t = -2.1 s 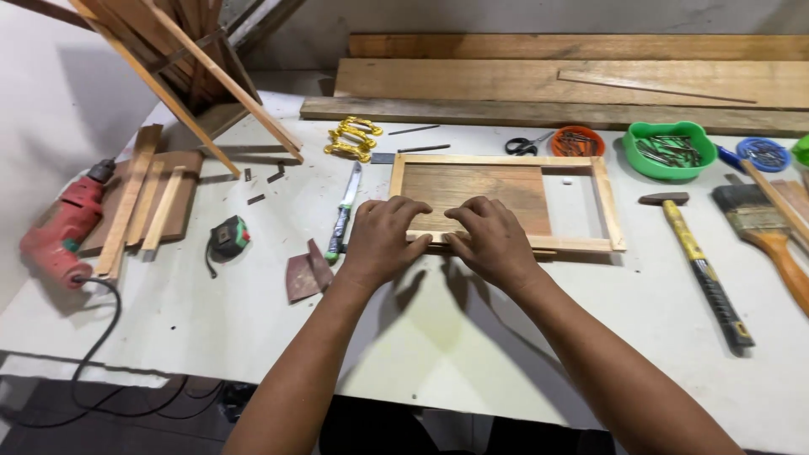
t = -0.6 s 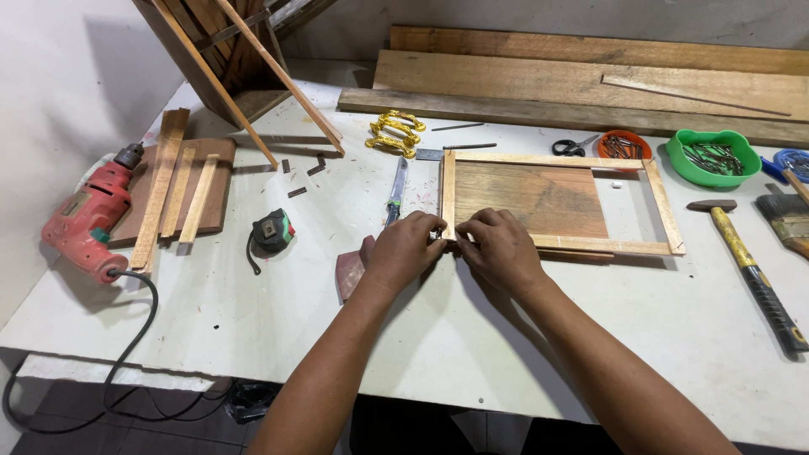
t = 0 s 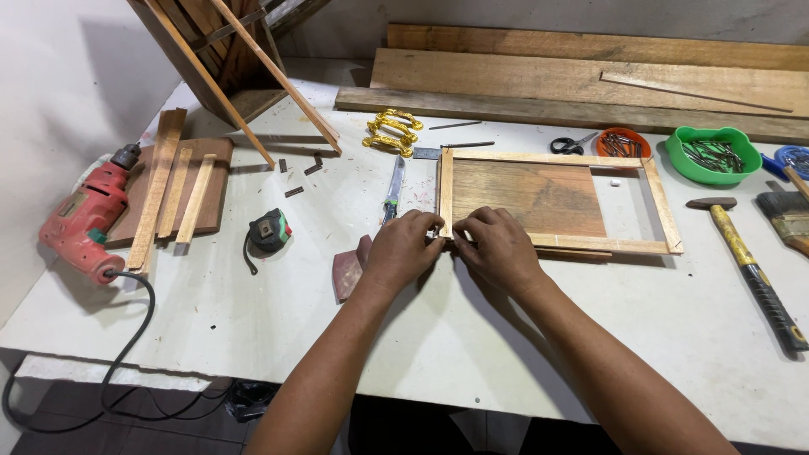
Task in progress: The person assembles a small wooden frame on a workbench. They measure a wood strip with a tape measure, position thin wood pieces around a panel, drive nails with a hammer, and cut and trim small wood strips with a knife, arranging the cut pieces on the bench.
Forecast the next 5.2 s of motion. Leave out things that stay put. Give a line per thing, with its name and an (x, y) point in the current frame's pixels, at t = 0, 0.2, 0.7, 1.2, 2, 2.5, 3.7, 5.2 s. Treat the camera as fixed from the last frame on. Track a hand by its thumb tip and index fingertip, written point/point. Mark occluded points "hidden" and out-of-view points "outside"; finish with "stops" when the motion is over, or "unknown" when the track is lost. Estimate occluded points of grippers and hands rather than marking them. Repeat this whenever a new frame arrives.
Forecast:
small nail: hidden hidden hidden hidden hidden hidden outside (708, 183)
left hand: (445, 242)/(438, 225) (462, 244)/(450, 215) (611, 229)/(606, 207) (779, 239)/(772, 220) outside (786, 145)/(784, 147) outside (702, 181)/(680, 188)
right hand: (455, 239)/(460, 231) (465, 241)/(470, 220) (612, 232)/(618, 210) (786, 241)/(795, 224) outside outside outside (723, 185)/(707, 184)

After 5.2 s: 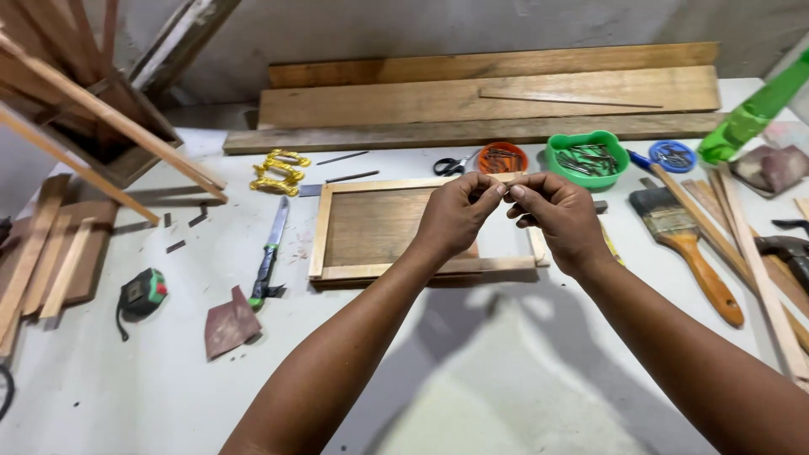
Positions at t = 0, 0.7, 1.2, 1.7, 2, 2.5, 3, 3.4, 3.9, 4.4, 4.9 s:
small nail: (504, 190) (284, 249) (275, 260) (272, 267) stops
left hand: (504, 187)/(497, 194) (278, 255)/(282, 248) (277, 280)/(277, 260) (279, 276)/(275, 260) (280, 275)/(275, 261) (277, 276)/(269, 262) (279, 277)/(270, 260) (277, 277)/(271, 260) (285, 271)/(274, 244) (411, 256)/(406, 234) (564, 249)/(566, 226)
right hand: (519, 190)/(512, 188) (300, 247)/(305, 245) (285, 256)/(292, 253) (282, 261)/(289, 257) (279, 263)/(286, 259) (277, 265)/(286, 261) (274, 268)/(280, 259) (281, 270)/(287, 260) (299, 268)/(301, 253) (418, 256)/(421, 239) (571, 250)/(577, 234)

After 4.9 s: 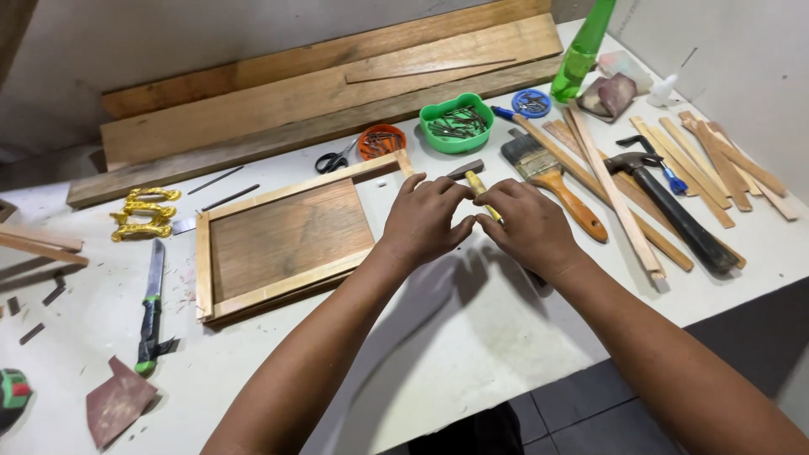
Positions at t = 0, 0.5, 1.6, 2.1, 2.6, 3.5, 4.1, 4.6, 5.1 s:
small yellow-handled hammer: (496, 217) (503, 217) (375, 215) (233, 277) (222, 286) (229, 285) (225, 280) (231, 282) (242, 288)
left hand: (472, 219)/(469, 197) (484, 211)/(480, 202) (369, 217)/(365, 197) (222, 280)/(209, 265) (189, 332)/(180, 294) (183, 325)/(184, 308) (195, 326)/(191, 307) stops
right hand: (478, 219)/(480, 202) (499, 231)/(501, 202) (375, 232)/(378, 202) (228, 296)/(232, 268) (209, 289)/(225, 284) (214, 288)/(231, 285) (222, 290)/(234, 281) (231, 290)/(220, 266) (243, 297)/(236, 276)

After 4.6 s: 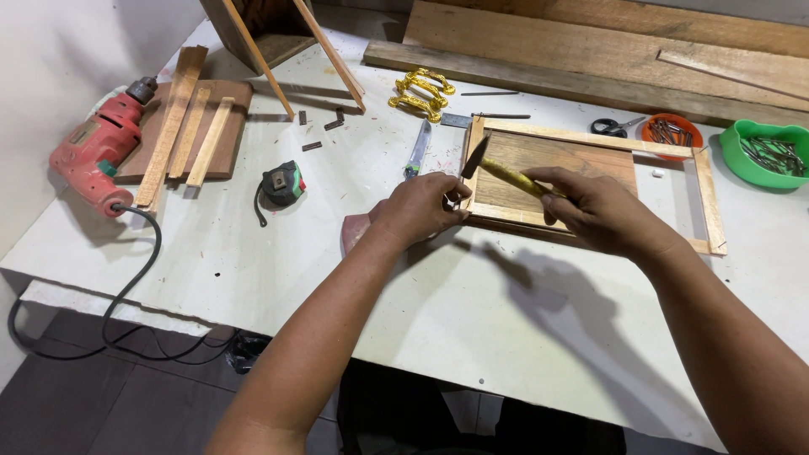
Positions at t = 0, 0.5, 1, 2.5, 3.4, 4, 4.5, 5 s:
small yellow-handled hammer: (541, 193) (539, 204) (539, 211) (536, 211) (559, 198) (680, 220) outside outside
left hand: (466, 216)/(465, 195) (465, 216)/(463, 195) (467, 215)/(464, 198) (467, 215)/(464, 197) (469, 219)/(467, 194) (591, 190)/(605, 162) (775, 218)/(787, 197) (781, 221)/(782, 222)
right hand: (542, 201)/(528, 174) (542, 213)/(528, 190) (541, 220)/(526, 196) (536, 222)/(523, 198) (559, 209)/(550, 187) (659, 228)/(656, 209) outside outside

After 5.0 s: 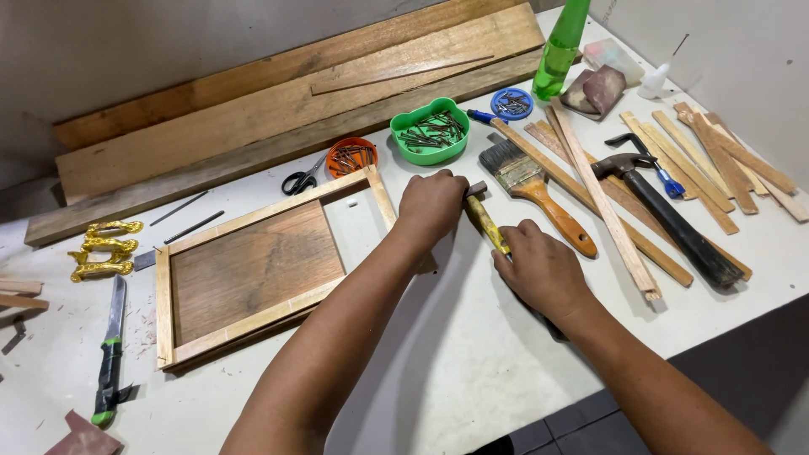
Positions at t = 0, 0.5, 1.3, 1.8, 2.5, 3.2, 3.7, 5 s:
rectangular wooden frame: (278, 265) (278, 265) (286, 260) (287, 261) (316, 247) (329, 254) (317, 247) (317, 247)
brown wooden panel: (254, 274) (254, 274) (254, 274) (254, 274) (285, 260) (302, 261) (296, 251) (296, 251)
knife with green and black handle: (111, 349) (111, 349) (111, 349) (111, 349) (111, 349) (111, 349) (115, 337) (28, 390)
folded maroon sandpaper: (78, 439) (78, 439) (78, 439) (78, 439) (78, 439) (78, 439) (137, 425) outside
left hand: (454, 199)/(460, 196) (438, 215)/(441, 196) (190, 297)/(171, 289) (183, 307)/(158, 283) (212, 286)/(194, 263) (224, 279)/(199, 262) (125, 373)/(95, 362) (19, 427)/(15, 418)
right hand: (495, 254)/(505, 235) (455, 248)/(462, 214) (371, 234)/(373, 208) (386, 228)/(383, 201) (349, 253)/(362, 227) (329, 261)/(329, 229) (136, 388)/(126, 357) (48, 443)/(23, 415)

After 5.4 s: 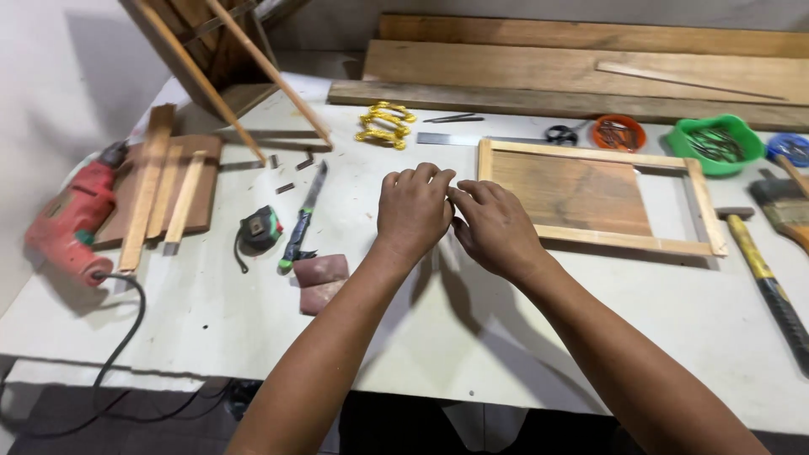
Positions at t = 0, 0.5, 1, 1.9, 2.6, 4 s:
left hand: (443, 198)/(450, 174) (626, 210)/(639, 184) (758, 244)/(773, 217) outside outside outside
right hand: (459, 224)/(450, 190) (635, 230)/(644, 196) (770, 262)/(787, 225) outside outside outside

